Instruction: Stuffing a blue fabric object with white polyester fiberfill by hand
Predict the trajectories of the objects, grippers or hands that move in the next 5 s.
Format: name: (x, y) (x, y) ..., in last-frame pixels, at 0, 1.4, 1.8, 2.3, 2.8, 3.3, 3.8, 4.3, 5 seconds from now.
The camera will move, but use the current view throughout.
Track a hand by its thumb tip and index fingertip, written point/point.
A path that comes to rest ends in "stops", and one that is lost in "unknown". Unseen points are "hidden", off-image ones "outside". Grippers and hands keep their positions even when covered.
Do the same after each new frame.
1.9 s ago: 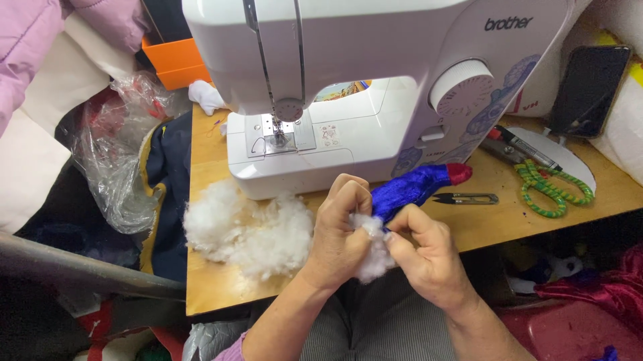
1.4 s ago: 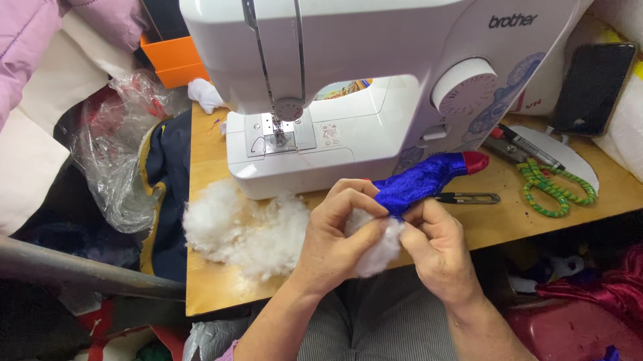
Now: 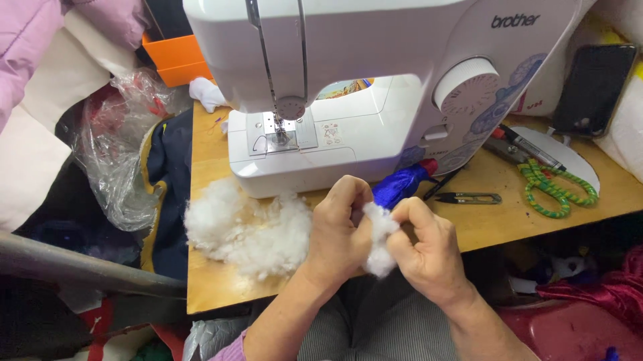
blue velvet fabric toy with red tips: (390, 195) (388, 193) (394, 193) (397, 192) (388, 203) (395, 192) (389, 209) (384, 213) (383, 212)
small wad of white fiberfill: (379, 237) (376, 223) (384, 223) (397, 222) (386, 225) (398, 210) (394, 217) (391, 224) hidden
left hand: (367, 214)/(364, 210) (384, 222)/(365, 206) (374, 226)/(369, 213) (376, 217)/(392, 208) (381, 230)/(385, 234) (373, 235)/(395, 215) (386, 242)/(381, 232) (381, 226)/(377, 221) (364, 231)/(389, 192)
right hand: (396, 232)/(393, 229) (396, 229)/(395, 231) (404, 231)/(410, 235) (409, 222)/(412, 229) (397, 224)/(401, 230) (409, 221)/(414, 222) (393, 229)/(397, 236) (402, 225)/(403, 232) (380, 243)/(388, 251)

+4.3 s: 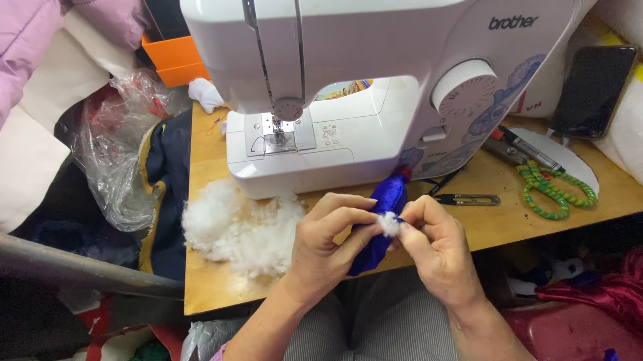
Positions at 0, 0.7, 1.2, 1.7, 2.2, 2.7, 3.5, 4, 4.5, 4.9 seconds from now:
blue velvet fabric toy with red tips: (382, 213) (381, 212) (378, 199) (384, 198) (373, 217) (381, 212) (382, 198) (391, 206) (395, 209) (380, 211)
left hand: (379, 225)/(375, 221) (362, 230)/(388, 192) (357, 232)/(367, 189) (387, 214)/(375, 192) (361, 186)/(382, 193) (402, 223)/(391, 239) (385, 200)/(369, 207) (393, 228)/(390, 230) (387, 204)/(383, 191) (389, 205)/(386, 214)
right hand: (401, 225)/(402, 232) (379, 243)/(386, 251) (378, 232)/(383, 240) (413, 218)/(430, 216) (412, 219)/(395, 207) (404, 249)/(400, 202) (385, 240)/(365, 238) (395, 225)/(369, 200) (402, 229)/(405, 214) (391, 244)/(372, 206)

